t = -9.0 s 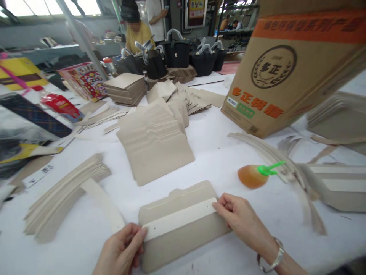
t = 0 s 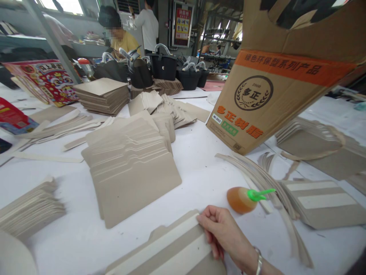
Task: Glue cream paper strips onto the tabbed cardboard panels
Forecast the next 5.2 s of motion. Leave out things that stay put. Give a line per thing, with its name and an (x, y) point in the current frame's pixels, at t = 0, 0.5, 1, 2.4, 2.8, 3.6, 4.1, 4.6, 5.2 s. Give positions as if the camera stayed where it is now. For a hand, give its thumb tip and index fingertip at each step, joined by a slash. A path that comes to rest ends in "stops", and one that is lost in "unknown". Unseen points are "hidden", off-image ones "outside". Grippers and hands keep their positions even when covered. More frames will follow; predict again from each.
narrow cream paper strip: (157, 246) (158, 246) (157, 246) (158, 247) (158, 251) (156, 261) stops
tabbed cardboard panel: (140, 191) (140, 191) (140, 191) (140, 191) (140, 191) (140, 191) (141, 193) (144, 197) (142, 194)
right hand: (197, 215)/(203, 225) (197, 215)/(203, 225) (195, 217)/(207, 234) (197, 216)/(203, 223) (203, 221)/(195, 219) unknown

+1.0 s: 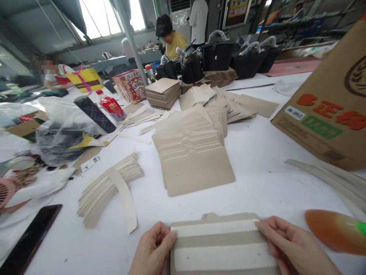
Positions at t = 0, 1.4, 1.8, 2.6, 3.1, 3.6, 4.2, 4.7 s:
narrow cream paper strip: (214, 228) (215, 229) (218, 232) (216, 239) stops
tabbed cardboard panel: (198, 170) (198, 170) (198, 170) (198, 170) (197, 178) (201, 182) (196, 179) (198, 184)
right hand: (255, 221)/(270, 246) (258, 220)/(264, 231) (268, 228)/(256, 222) unknown

